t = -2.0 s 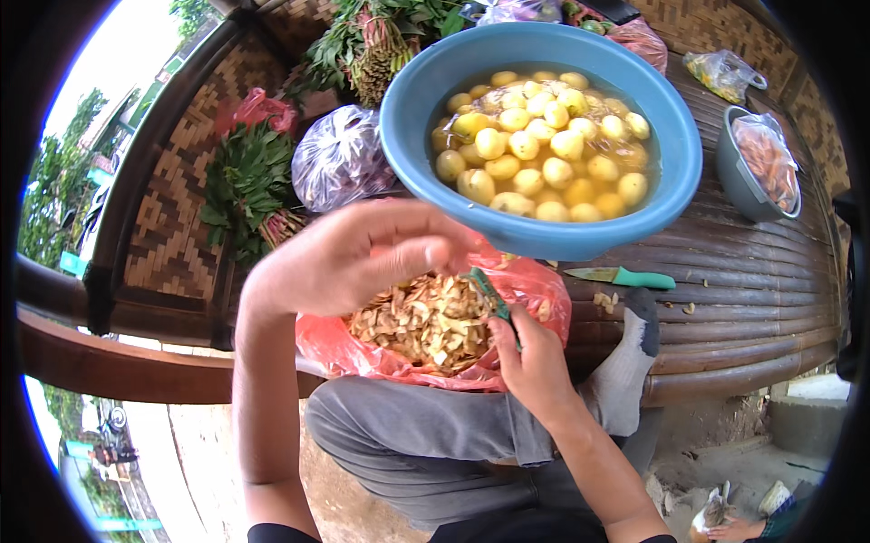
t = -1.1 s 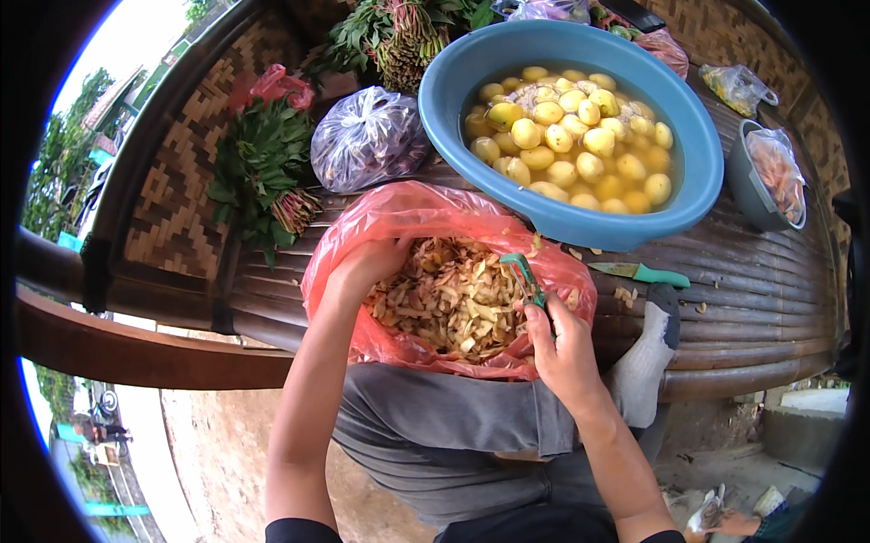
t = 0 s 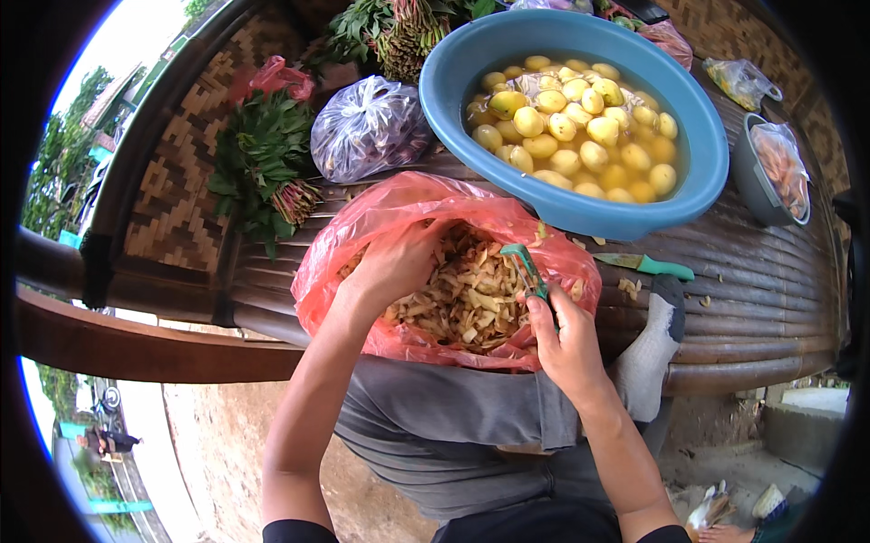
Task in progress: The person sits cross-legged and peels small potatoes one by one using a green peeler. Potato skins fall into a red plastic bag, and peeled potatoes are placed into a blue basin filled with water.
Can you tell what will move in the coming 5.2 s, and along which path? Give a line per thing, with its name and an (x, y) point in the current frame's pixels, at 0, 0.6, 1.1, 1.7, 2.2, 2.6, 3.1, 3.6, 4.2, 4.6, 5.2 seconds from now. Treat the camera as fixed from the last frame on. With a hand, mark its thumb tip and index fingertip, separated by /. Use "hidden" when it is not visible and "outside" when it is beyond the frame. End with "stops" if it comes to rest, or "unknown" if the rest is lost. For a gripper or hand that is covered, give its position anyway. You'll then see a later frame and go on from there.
green peeler: (531, 274) (531, 275) (534, 274) (578, 287) (578, 270) (577, 252) (598, 247) (617, 262) (616, 261) (612, 267) (525, 248)
red plastic bag of potato peels: (446, 274) (446, 272) (447, 272) (448, 272) (438, 274) (443, 272) (444, 263) (452, 276) (451, 271) (448, 275) (427, 274)
small potato: hidden hidden hidden hidden hidden hidden hidden hidden hidden (470, 240) (496, 276)
left hand: (429, 257)/(448, 214) (406, 203)/(419, 183) (448, 248)/(472, 215) (456, 243)/(469, 215) (436, 230)/(429, 194) (420, 212)/(416, 179) (408, 215)/(411, 173) (458, 271)/(462, 245) (501, 229)/(505, 196) (473, 252)/(463, 212) (439, 265)/(437, 251)
right hand: (529, 302)/(533, 300) (532, 302)/(533, 300) (533, 300)/(534, 299) (560, 303)/(576, 284) (560, 292)/(577, 264) (548, 286)/(564, 255) (563, 282)/(569, 256) (580, 294)/(587, 273) (580, 291)/(588, 271) (580, 297)/(595, 271) (489, 306)/(503, 248)

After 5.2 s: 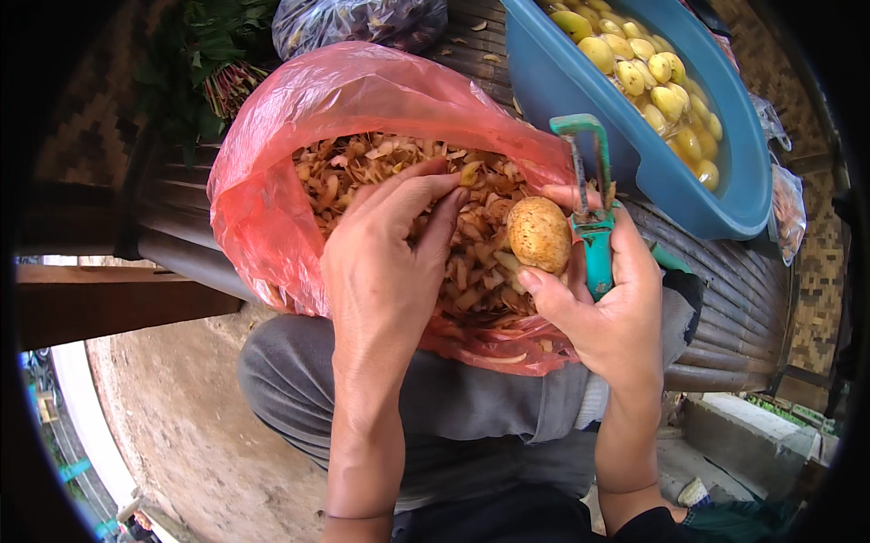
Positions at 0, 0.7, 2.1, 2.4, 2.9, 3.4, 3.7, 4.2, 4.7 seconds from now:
green peeler: (591, 208) (525, 274) (516, 257) (548, 228) (526, 249) (519, 249) (552, 201) (538, 243) (537, 245)
small potato: (538, 235) (466, 241) (469, 254) (459, 230) (462, 229) (462, 235) (471, 236) (472, 232) (475, 227)
left hand: (444, 198)/(443, 177) (409, 220)/(451, 206) (395, 207)/(450, 218) (390, 194)/(449, 196) (390, 189)/(477, 213) (391, 207)/(459, 203) (427, 208)/(467, 208) (425, 203)/(467, 223) (430, 206)/(465, 203)
right hand: (523, 276)/(554, 198) (519, 324)/(525, 291) (520, 306)/(531, 290) (530, 275)/(542, 266) (521, 301)/(532, 282) (515, 294)/(530, 282) (541, 248)/(554, 247) (525, 285)/(544, 280) (529, 290)/(546, 288)

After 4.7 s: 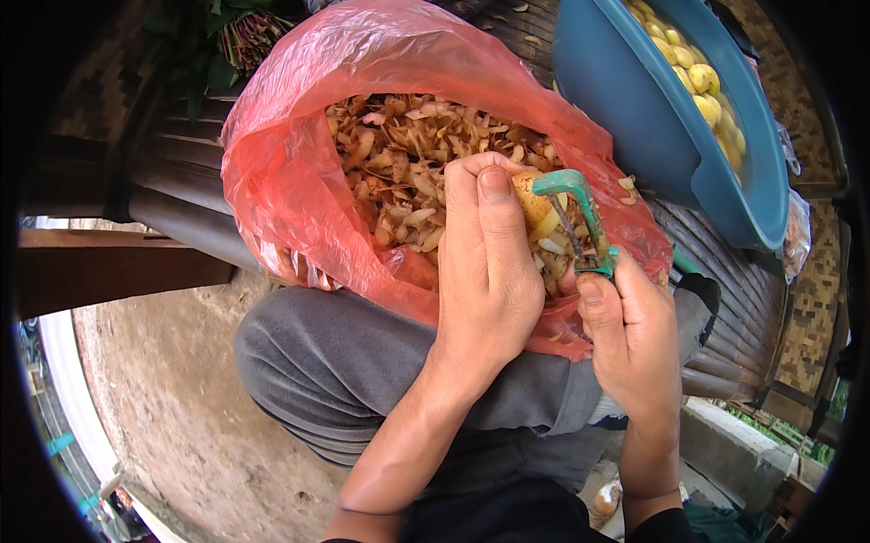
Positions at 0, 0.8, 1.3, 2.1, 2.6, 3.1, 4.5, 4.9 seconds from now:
green peeler: (585, 232) (607, 212) (563, 243) (603, 228) (647, 228) (579, 236) (579, 211) (612, 184)
small potato: (531, 205) (517, 213) (518, 218) (530, 213) (538, 210) (522, 206) (533, 182) (558, 198)
left hand: (490, 175)/(518, 178) (474, 180)/(509, 179) (446, 177)/(506, 191) (564, 215)/(515, 139) (551, 210)/(532, 157) (501, 191)/(511, 166) (541, 197)/(508, 153) (545, 200)/(524, 149)
right hand: (575, 277)/(587, 277) (571, 260)/(581, 257) (551, 285)/(562, 267) (597, 269)/(589, 253) (555, 249)/(580, 213) (576, 277)/(578, 256) (563, 259)/(572, 241) (601, 214)/(603, 209)

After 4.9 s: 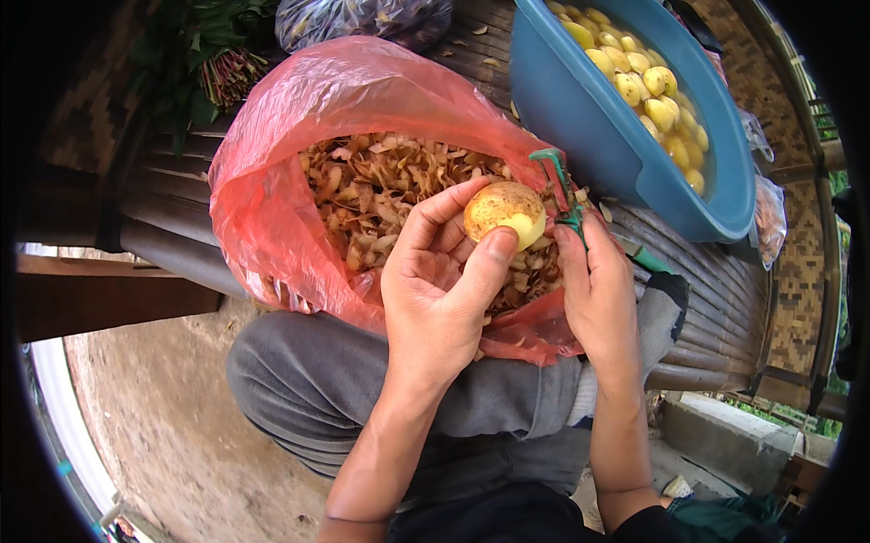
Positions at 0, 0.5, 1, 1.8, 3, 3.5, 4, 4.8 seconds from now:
green peeler: (563, 195) (576, 204) (583, 198) (552, 228) (568, 234) (574, 223) (573, 198) (565, 237)
small potato: (504, 216) (508, 214) (511, 216) (509, 218) (526, 222) (519, 219) (530, 228) (518, 230)
left hand: (490, 219)/(473, 173) (527, 248)/(488, 176) (529, 247)/(484, 173) (527, 252)/(498, 177) (532, 252)/(506, 185) (529, 246)/(507, 175) (536, 256)/(510, 182) (536, 257)/(508, 190)
right hand: (553, 226)/(558, 220) (563, 246)/(570, 241) (570, 244)/(579, 234) (562, 259)/(567, 243) (568, 272)/(572, 272) (575, 260)/(564, 268) (576, 230)/(576, 236) (565, 277)/(573, 274)

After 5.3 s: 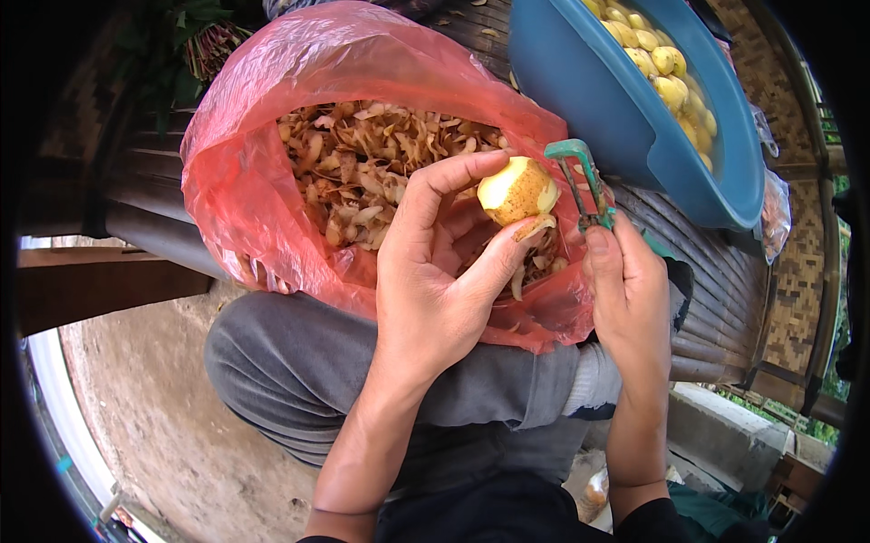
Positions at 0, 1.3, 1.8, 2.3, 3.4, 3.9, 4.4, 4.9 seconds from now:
green peeler: (587, 193) (555, 210) (580, 178) (607, 176) (582, 204) (586, 208) (578, 239) (593, 227)
small potato: (518, 191) (519, 194) (523, 191) (543, 208) (545, 223) (532, 227) (534, 225) (531, 214)
left hand: (535, 233)/(497, 157) (520, 240)/(493, 185) (519, 240)/(496, 178) (545, 260)/(532, 181) (561, 272)/(532, 171) (550, 263)/(526, 189) (551, 251)/(528, 186) (551, 259)/(516, 180)
right hand: (579, 231)/(585, 239) (555, 255)/(575, 254) (573, 221)/(576, 220) (584, 209)/(565, 190) (581, 243)/(531, 259) (582, 247)/(587, 224) (576, 285)/(582, 259) (584, 266)/(591, 250)

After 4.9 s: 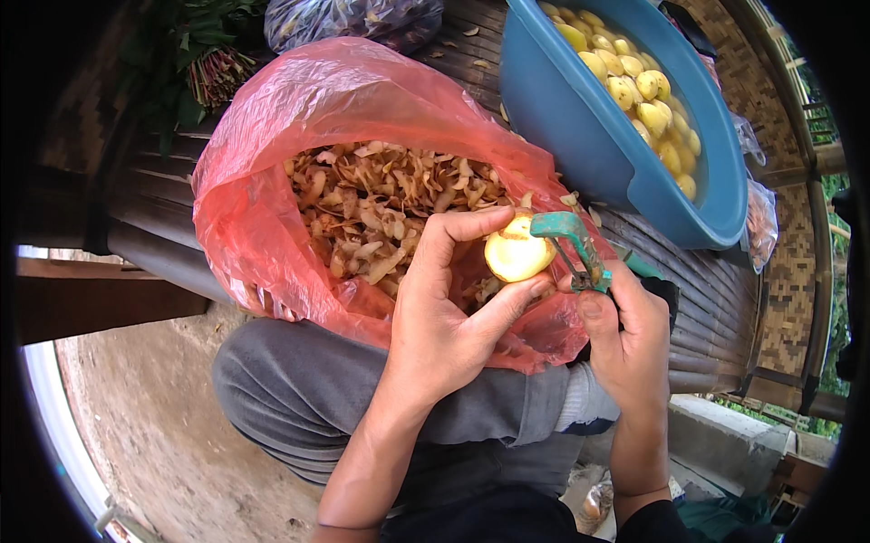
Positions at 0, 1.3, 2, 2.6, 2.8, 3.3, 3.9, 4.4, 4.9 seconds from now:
green peeler: (578, 255) (565, 222) (567, 248) (568, 219) (570, 260) (608, 250) (563, 199) (580, 232) (566, 242)
small potato: (519, 247) (521, 249) (511, 243) (522, 252) (512, 246) (516, 243) (509, 226) (503, 163) (497, 162)
left hand: (538, 287)/(505, 215) (539, 290)/(500, 201) (532, 282)/(492, 201) (512, 265)/(502, 196) (510, 260)/(499, 198) (519, 265)/(483, 196) (476, 242)/(471, 183) (474, 193)/(485, 160) (490, 173)/(502, 143)
right hand: (570, 292)/(576, 276) (565, 262)/(573, 243) (565, 272)/(574, 260) (569, 262)/(575, 263) (562, 297)/(566, 288) (586, 290)/(583, 280) (551, 238)/(549, 229) (552, 251)/(562, 248) (549, 267)/(560, 263)

